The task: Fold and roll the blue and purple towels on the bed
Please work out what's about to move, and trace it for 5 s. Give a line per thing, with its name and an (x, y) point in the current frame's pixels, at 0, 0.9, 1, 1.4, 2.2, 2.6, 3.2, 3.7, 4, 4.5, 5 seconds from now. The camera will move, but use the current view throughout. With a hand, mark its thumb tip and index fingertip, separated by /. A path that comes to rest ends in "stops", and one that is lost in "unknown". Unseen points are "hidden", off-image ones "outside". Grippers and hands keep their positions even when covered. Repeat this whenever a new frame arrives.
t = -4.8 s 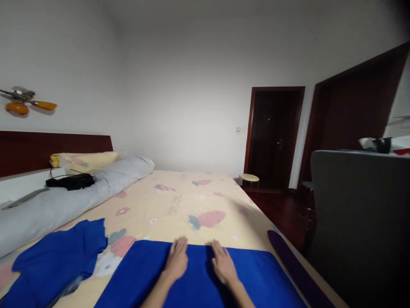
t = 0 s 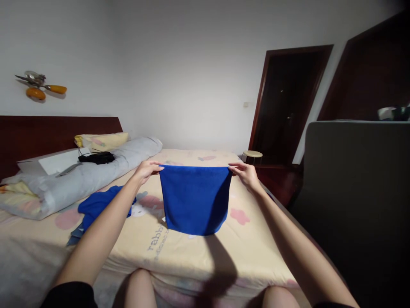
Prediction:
blue towel: (195, 198) (197, 193) (197, 191) (197, 190) (200, 167) (203, 208) (204, 224) stops
left hand: (165, 168)/(163, 164) (166, 167)/(164, 165) (166, 167)/(164, 165) (167, 166)/(164, 166) (176, 153)/(173, 155) (176, 225)/(175, 224) (166, 250)/(173, 247) (199, 240)/(197, 227) (185, 246)/(181, 230) (197, 226)/(197, 216) (189, 225)/(191, 213)
right hand: (228, 166)/(227, 165) (226, 164)/(229, 166) (226, 163)/(230, 166) (224, 162)/(229, 165) (226, 151)/(226, 154) (235, 219)/(236, 224) (240, 257)/(237, 253) (203, 239)/(204, 226) (221, 246)/(226, 232) (202, 226)/(202, 216) (207, 222)/(208, 212)

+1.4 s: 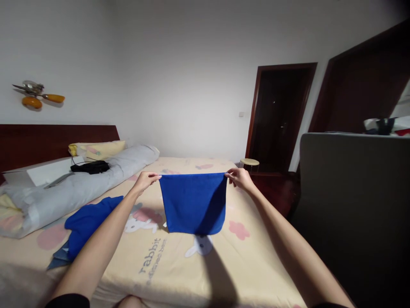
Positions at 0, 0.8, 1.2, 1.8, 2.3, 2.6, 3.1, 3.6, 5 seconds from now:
blue towel: (193, 204) (197, 178) (200, 222) (201, 240) stops
left hand: (163, 177)/(160, 177) (172, 164)/(170, 165) (171, 242)/(171, 240) (160, 271)/(168, 268) (196, 258)/(195, 243) (181, 266)/(177, 248) (194, 243)/(194, 231) (186, 241)/(188, 227) (189, 231)/(188, 221)
right hand: (222, 174)/(227, 177) (223, 162)/(224, 164) (234, 235)/(235, 240) (241, 279)/(238, 274) (200, 258)/(201, 242) (220, 265)/(225, 248) (199, 242)/(199, 231) (205, 238)/(205, 226) (213, 231)/(216, 222)

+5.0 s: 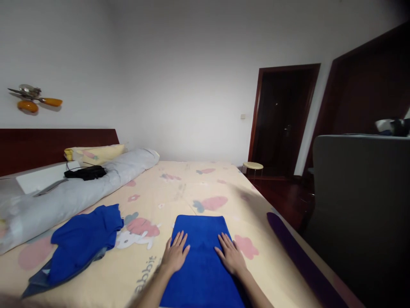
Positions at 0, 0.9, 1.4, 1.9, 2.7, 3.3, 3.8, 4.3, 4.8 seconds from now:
left hand: (189, 246)/(187, 234) (167, 302)/(177, 282) (151, 304)/(170, 296) (155, 293)/(162, 290) (188, 289)/(200, 270) (166, 290)/(177, 273) (156, 290)/(167, 282) (175, 283)/(183, 264) (176, 293)/(184, 270)
right hand: (215, 247)/(219, 235) (236, 305)/(232, 276) outside/(239, 300) unknown

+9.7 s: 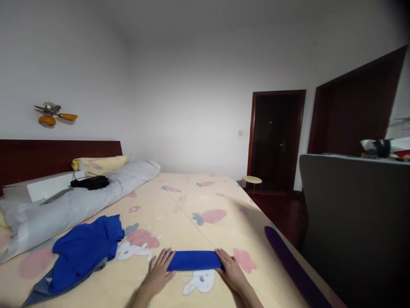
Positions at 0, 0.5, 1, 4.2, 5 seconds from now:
blue towel: (195, 260) (195, 244) (211, 272) (276, 269) (276, 269)
blue towel: (92, 240) (92, 240) (92, 240) (134, 235) (175, 290)
left hand: (173, 271)/(175, 251) (185, 273)/(186, 261) outside/(205, 293) (151, 214)/(152, 207) (202, 285)/(196, 297)
right hand: (217, 267)/(215, 251) (211, 224)/(206, 218) (216, 237)/(213, 233) unknown

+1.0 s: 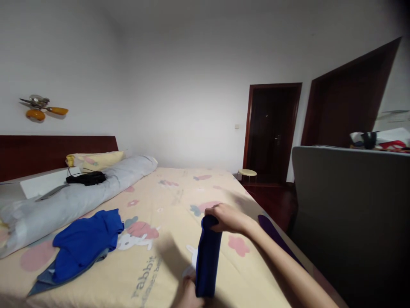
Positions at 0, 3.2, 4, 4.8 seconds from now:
blue towel: (208, 256) (266, 251) stops
blue towel: (91, 234) (134, 227) (175, 274) (178, 275)
left hand: (205, 301)/(203, 277) (149, 207)/(150, 200) (200, 269)/(195, 280) (203, 283)/(197, 294)

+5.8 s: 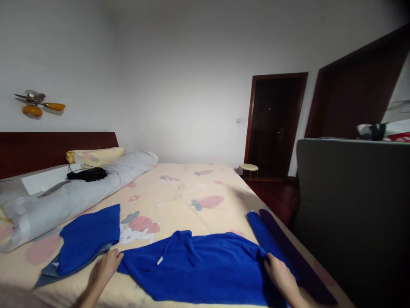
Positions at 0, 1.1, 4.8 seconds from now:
blue towel: (200, 268) (193, 250) (191, 249)
left hand: (120, 252)/(120, 257) (144, 217)/(145, 220) (150, 259)/(151, 244)
right hand: (268, 259)/(265, 256) (243, 233)/(240, 230) unknown

